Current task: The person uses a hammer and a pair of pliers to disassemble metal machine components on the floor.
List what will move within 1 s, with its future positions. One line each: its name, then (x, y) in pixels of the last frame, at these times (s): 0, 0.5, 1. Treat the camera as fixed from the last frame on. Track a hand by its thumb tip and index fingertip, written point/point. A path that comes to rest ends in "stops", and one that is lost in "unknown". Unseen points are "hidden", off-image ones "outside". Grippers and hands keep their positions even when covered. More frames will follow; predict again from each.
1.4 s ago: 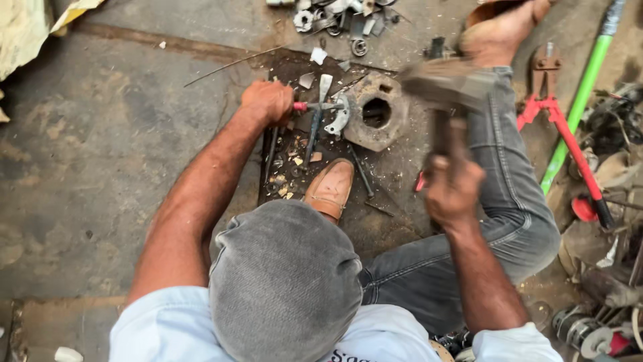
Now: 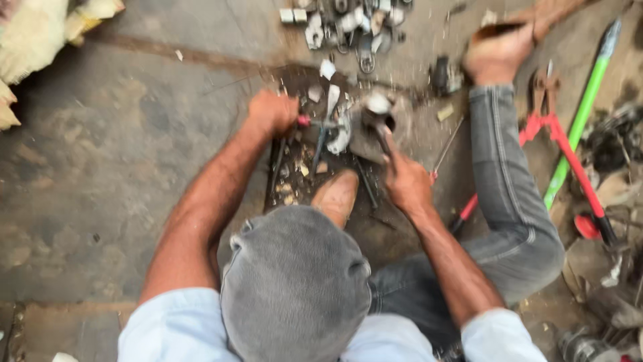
hammer with wooden handle: (381, 121) (366, 123) (404, 140)
red-handled pliers: (308, 122) (304, 122) (288, 147)
curved silver metal piece: (341, 136) (341, 142) (325, 151)
left hand: (291, 117)/(287, 116) (292, 124)/(283, 121) (268, 152)/(260, 154)
right hand: (385, 156)/(387, 123) (383, 160)/(381, 130) (411, 184)/(415, 154)

